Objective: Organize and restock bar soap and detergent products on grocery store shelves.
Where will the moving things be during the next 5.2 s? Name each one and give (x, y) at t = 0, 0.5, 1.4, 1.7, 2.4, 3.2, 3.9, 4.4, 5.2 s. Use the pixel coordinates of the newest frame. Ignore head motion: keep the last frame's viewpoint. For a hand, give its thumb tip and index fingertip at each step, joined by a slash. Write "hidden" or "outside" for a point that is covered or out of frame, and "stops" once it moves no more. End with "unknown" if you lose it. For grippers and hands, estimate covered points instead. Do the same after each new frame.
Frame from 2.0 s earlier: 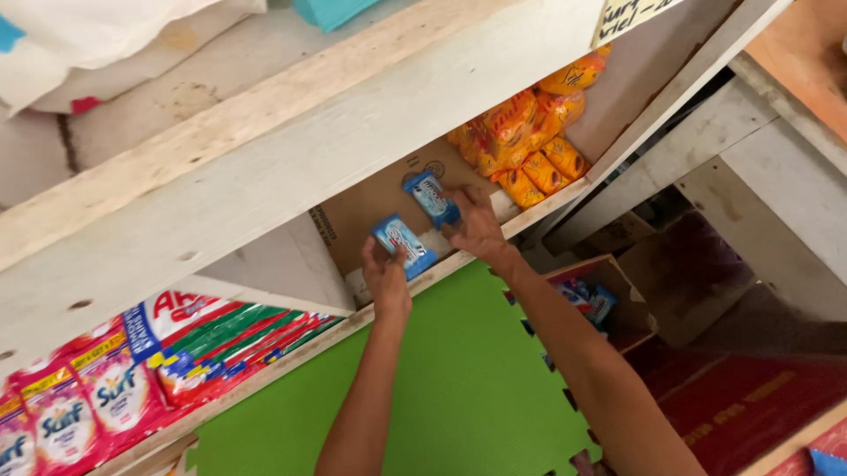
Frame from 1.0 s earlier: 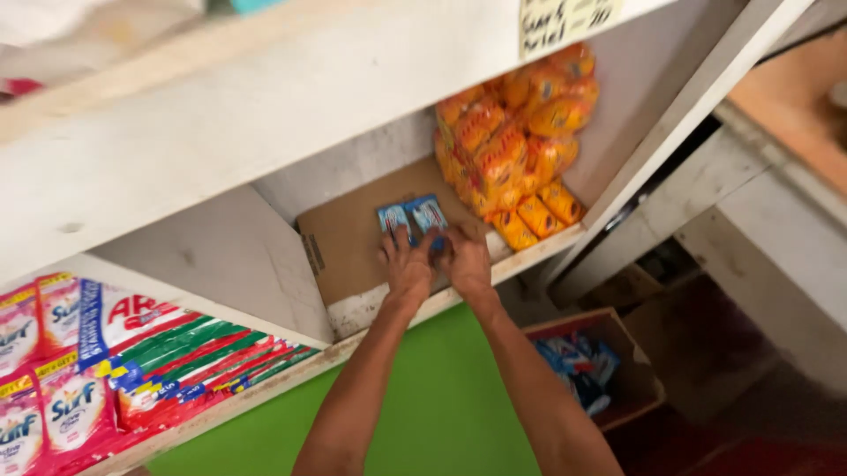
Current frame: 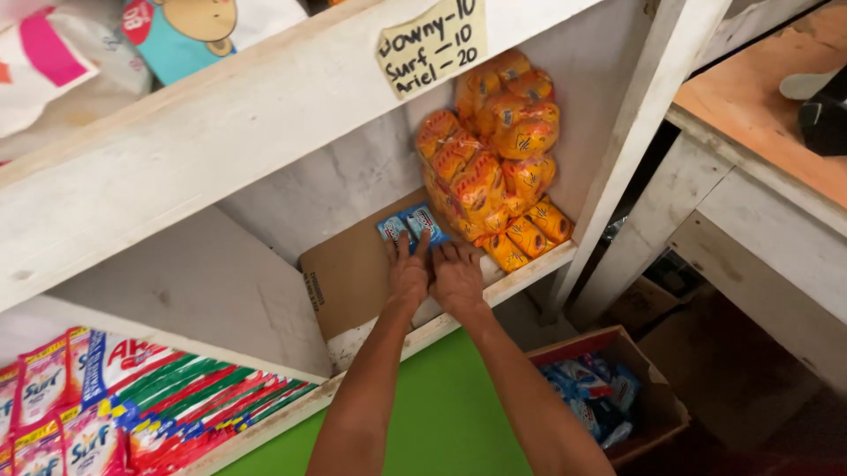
light blue Bioderm soap pack: (393, 231) (391, 220) (392, 219) (393, 220) (400, 219) (394, 213) stops
light blue Bioderm soap pack: (422, 225) (419, 213) (422, 214) (423, 216) (421, 204) stops
dark blue Bioderm soap pack: hidden hidden hidden hidden hidden (564, 413) (564, 413) (555, 408) (542, 402)
left hand: (428, 263)/(428, 231) (429, 243)/(424, 216) (422, 237)/(419, 214) (420, 237)/(416, 214) (418, 242)/(405, 217) (457, 315)/(454, 288) (497, 331)/(499, 320) (524, 362)/(526, 346) (524, 362)/(530, 360)
right hand: (436, 281)/(435, 249) (438, 276)/(437, 255) (433, 290)/(433, 242) (435, 290)/(434, 243) (438, 279)/(438, 244) (484, 316)/(488, 300) (498, 357)/(496, 351) (533, 387)/(538, 381) (540, 409)/(559, 394)

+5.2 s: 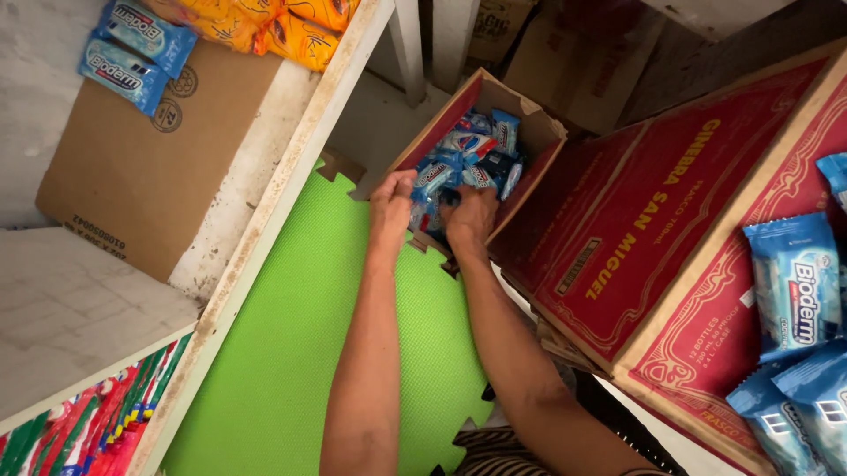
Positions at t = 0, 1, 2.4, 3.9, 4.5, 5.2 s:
dark blue Bioderm soap pack: (441, 212) (410, 169) (126, 131) (77, 111) (79, 97) (79, 97)
left hand: (408, 178)/(415, 171) (428, 172)/(428, 159) (105, 130)/(90, 135) (158, 103)/(81, 76) (281, 170)/(257, 145) (320, 166)/(313, 151)
right hand: (445, 214)/(458, 188) (424, 185)/(422, 161) (272, 232)/(279, 211) (272, 221)/(281, 200) (361, 157)/(343, 173) (484, 112)/(472, 119)

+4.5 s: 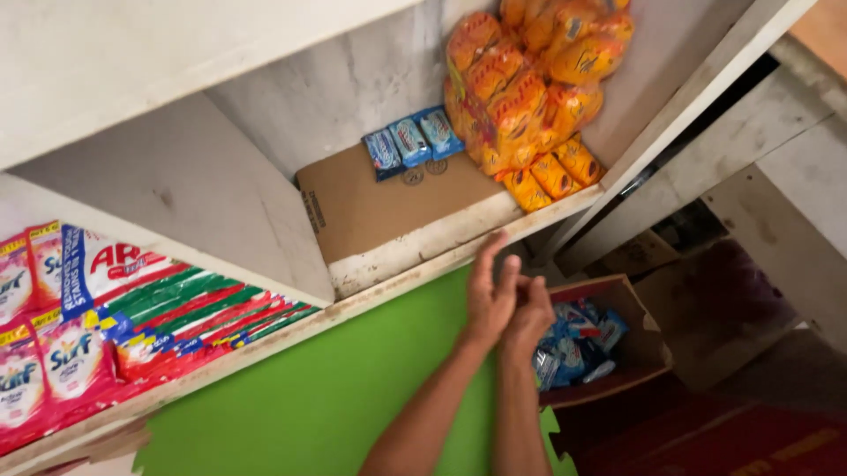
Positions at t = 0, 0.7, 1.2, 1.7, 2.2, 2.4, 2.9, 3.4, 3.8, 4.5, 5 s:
white Safeguard soap pack: hidden hidden (523, 322) (524, 318) (521, 316) (537, 317) (562, 289) (554, 290) (557, 296) (444, 226) (333, 181)
left hand: (513, 261)/(504, 237) (503, 269)/(496, 255) (510, 299)/(523, 282) (508, 299)/(516, 280) (515, 300)/(514, 278) (518, 296)/(515, 276) (543, 288)/(536, 278) (528, 281)/(524, 272) (534, 291)/(532, 281) (437, 234)/(425, 208) (328, 179)/(312, 175)
right hand: (536, 281)/(513, 283) (647, 309)/(634, 308) (542, 332)/(539, 328) (505, 332)/(522, 321) (509, 329)/(515, 323) (540, 324)/(542, 325) (579, 298)/(574, 295) (595, 331)/(608, 322) (572, 314)/(588, 304) (573, 317)/(580, 315) (486, 268)/(491, 250)

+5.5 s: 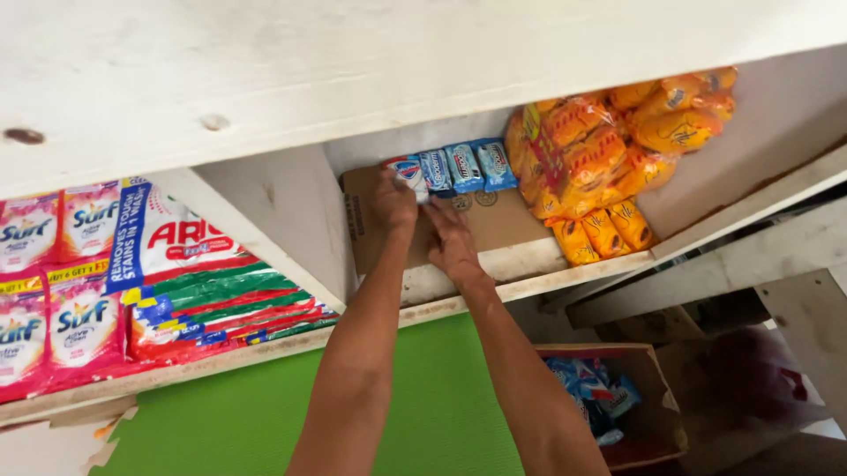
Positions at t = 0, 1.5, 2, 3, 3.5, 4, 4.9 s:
left hand: (396, 179)/(389, 173) (424, 210)/(441, 183) (429, 216)/(442, 183) (435, 332)/(438, 311) (446, 354)/(442, 324) (441, 355)/(434, 332) (439, 362)/(431, 342)
right hand: (439, 235)/(426, 202) (445, 233)/(461, 195) (448, 225)/(463, 197) (464, 269)/(465, 242) (447, 278)/(452, 281) (441, 284)/(446, 288) (433, 207)/(429, 178)

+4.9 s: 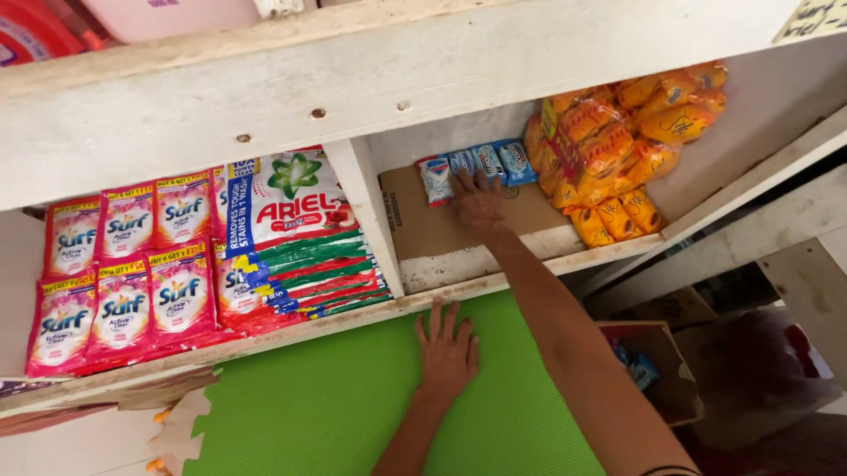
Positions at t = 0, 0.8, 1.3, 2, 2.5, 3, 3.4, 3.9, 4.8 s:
white Safeguard soap pack: hidden hidden hidden (631, 349) (631, 349) (631, 349) (634, 345) (678, 321) (541, 319)
left hand: (474, 338)/(466, 321) (475, 339)/(468, 319) (482, 326)/(474, 309) (653, 334)/(671, 324) (625, 347)/(638, 337) (628, 386)/(626, 362) (631, 384)/(629, 351) (656, 319)/(658, 310) (504, 336)/(514, 325)
right hand: (457, 202)/(453, 175) (438, 211)/(432, 185) (503, 276)/(505, 263) (486, 326)/(490, 315) (504, 326)/(509, 316) (528, 334)/(533, 326) (512, 320)/(516, 311) (502, 304)/(508, 293) (551, 313)/(539, 294)

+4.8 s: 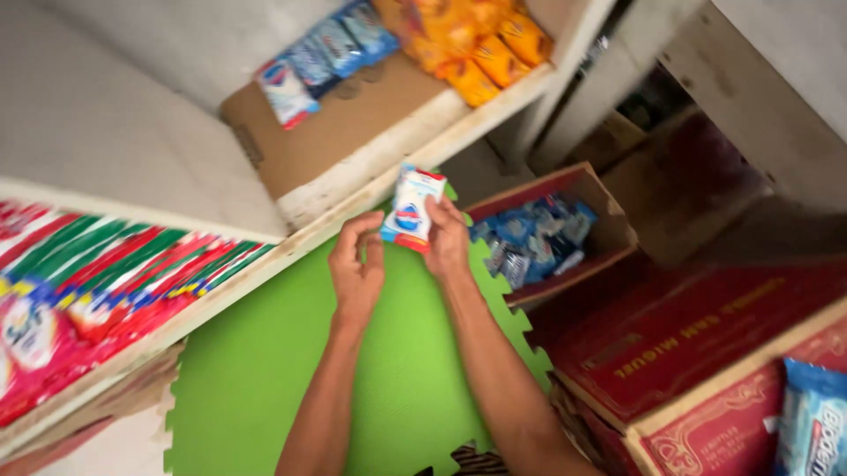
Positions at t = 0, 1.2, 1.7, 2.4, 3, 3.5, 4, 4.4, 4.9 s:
white Safeguard soap pack: (413, 208) (248, 141) (246, 117) (235, 120) (240, 106) stops
left hand: (378, 240)/(381, 225) (256, 151)/(229, 143) (248, 133)/(219, 118) (290, 124)/(259, 98) (302, 124)/(280, 108) (339, 152)/(325, 130) (458, 165)/(455, 143) (485, 182)/(484, 175) (493, 192)/(492, 199)
right hand: (431, 197)/(418, 182) (312, 182)/(297, 159) (313, 201)/(296, 178) (315, 203)/(301, 182) (316, 199)/(301, 180) (368, 179)/(359, 174) (475, 181)/(470, 175) (474, 206)/(467, 204) (497, 215)/(501, 210)

